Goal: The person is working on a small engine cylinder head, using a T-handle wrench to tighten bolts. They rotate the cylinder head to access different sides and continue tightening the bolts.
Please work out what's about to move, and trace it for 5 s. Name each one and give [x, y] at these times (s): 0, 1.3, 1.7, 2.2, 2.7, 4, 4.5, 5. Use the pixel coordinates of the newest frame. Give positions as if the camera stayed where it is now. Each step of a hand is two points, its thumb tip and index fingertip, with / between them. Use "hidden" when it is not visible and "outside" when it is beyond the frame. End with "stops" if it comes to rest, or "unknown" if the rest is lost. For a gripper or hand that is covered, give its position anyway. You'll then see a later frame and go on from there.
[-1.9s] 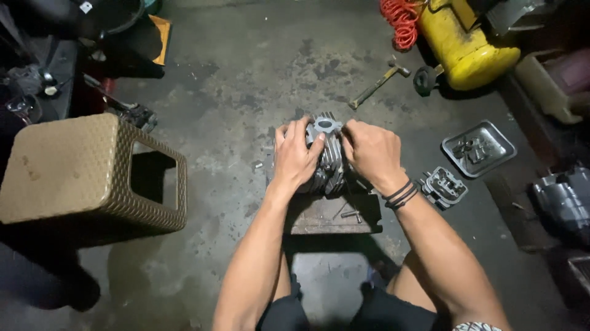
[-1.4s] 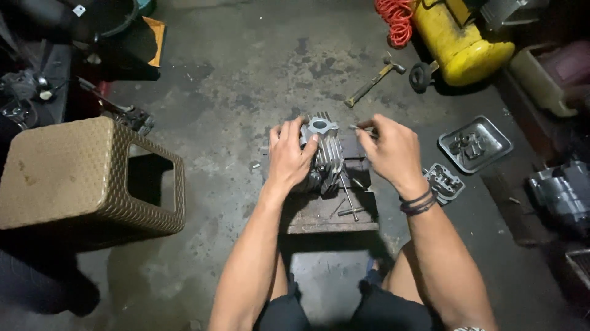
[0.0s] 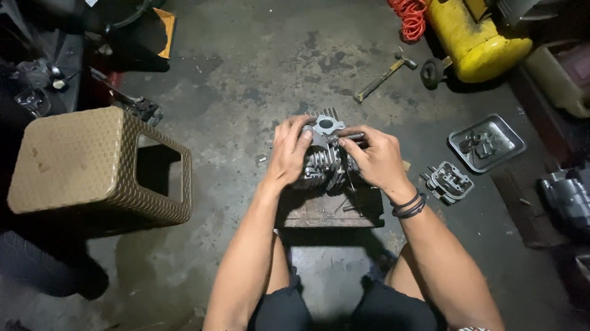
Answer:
slim silver metal tool: [350, 137] [336, 158] [351, 160] [347, 159] [340, 162] [346, 154] [346, 156] [367, 181]
left hand: [310, 131]/[314, 118] [310, 136]/[316, 126] [331, 163]/[322, 132] [318, 148]/[316, 127] [316, 148]/[317, 129] stops
right hand: [341, 141]/[340, 135] [328, 156]/[331, 151] [343, 161]/[344, 155] [339, 162]/[342, 157] [335, 166]/[336, 160] [338, 155]/[338, 149] [337, 159]/[337, 151] [360, 184]/[360, 179]

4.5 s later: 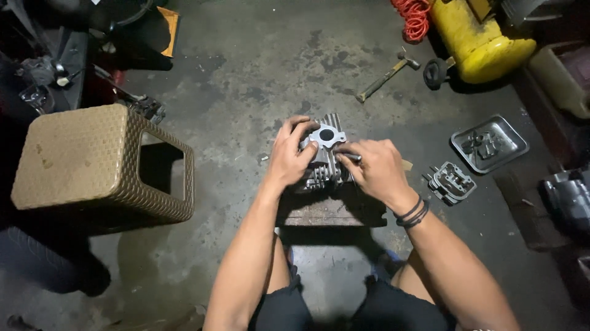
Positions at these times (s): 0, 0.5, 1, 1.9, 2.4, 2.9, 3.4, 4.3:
slim silver metal tool: [348, 155] [370, 181] [382, 157] [376, 151] [370, 156] [359, 160] [362, 164] [366, 171]
left hand: [317, 147]/[319, 127] [315, 147]/[315, 129] [316, 147]/[320, 131] [331, 178]/[322, 140] [325, 171]/[311, 133] [325, 178]/[313, 138] [311, 157]/[303, 141] [289, 144]/[288, 137]
right hand: [340, 158]/[339, 150] [363, 184]/[363, 179] [383, 164]/[386, 153] [375, 158]/[376, 152] [374, 162]/[379, 156] [362, 167]/[368, 156] [353, 174]/[356, 166] [353, 199]/[358, 195]

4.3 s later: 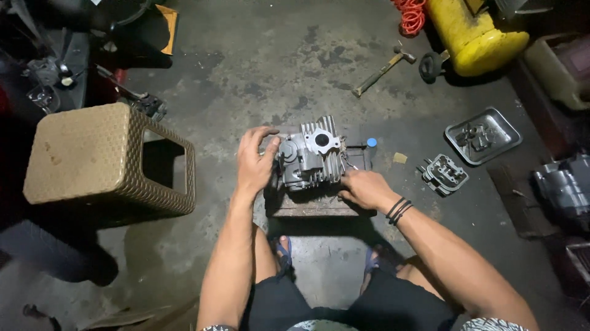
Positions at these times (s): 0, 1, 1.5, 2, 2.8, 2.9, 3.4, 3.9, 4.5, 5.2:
finned engine cylinder head: [309, 157] [314, 152] [307, 139] [304, 145] [310, 145] stops
short dark metal rod: [340, 196] [379, 163] [359, 120] [336, 122] [335, 118] [332, 123] [328, 125] [329, 125] [328, 123] [335, 116]
left hand: [277, 139]/[277, 133] [306, 188]/[291, 145] [304, 148]/[296, 118] [297, 129]/[293, 107] [302, 125]/[298, 103] stops
right hand: [344, 192]/[349, 188] [379, 184]/[376, 176] [360, 136]/[357, 131] [339, 130]/[339, 125] [342, 122]/[342, 116] [337, 130]/[337, 124] [334, 133]/[334, 126] [333, 134]/[334, 129] [332, 134]/[332, 126] [337, 125]/[339, 120]

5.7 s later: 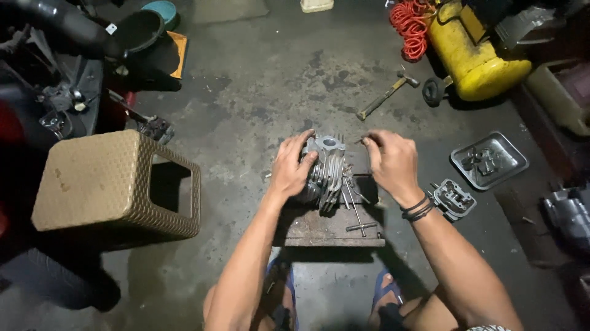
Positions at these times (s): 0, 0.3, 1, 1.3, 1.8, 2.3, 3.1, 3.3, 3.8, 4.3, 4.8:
short dark metal rod: [363, 140] [355, 151] [347, 152] [349, 150] [352, 148] [347, 154] stops
right hand: [366, 141]/[368, 139] [356, 151]/[357, 149] [348, 155]/[347, 149] [349, 152]/[349, 146] [355, 150]/[354, 144] [348, 159]/[347, 153] [343, 163]/[347, 157] [345, 163]/[348, 157] [347, 155]/[349, 150] [342, 160]/[347, 157] [348, 156]/[351, 153]

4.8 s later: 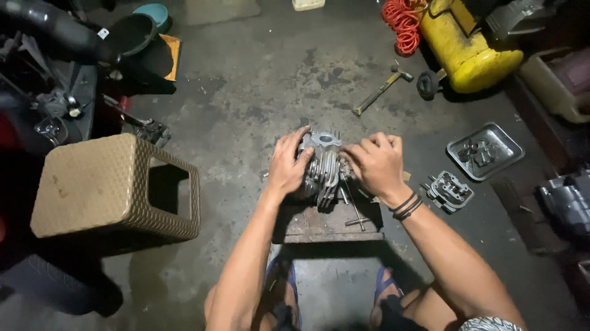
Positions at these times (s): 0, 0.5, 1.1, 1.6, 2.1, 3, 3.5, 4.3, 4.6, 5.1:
short dark metal rod: [343, 152] [344, 153] [346, 149] [343, 148] [341, 153] [349, 143] [355, 145] [343, 141] stops
right hand: [344, 152]/[347, 149] [342, 155]/[347, 153] [346, 150]/[351, 148] [344, 154]/[346, 149] [342, 156]/[347, 156] [355, 141]/[360, 140] [357, 145]/[359, 143] [342, 144]/[349, 141] [339, 150]/[344, 147] [346, 156]/[346, 147]

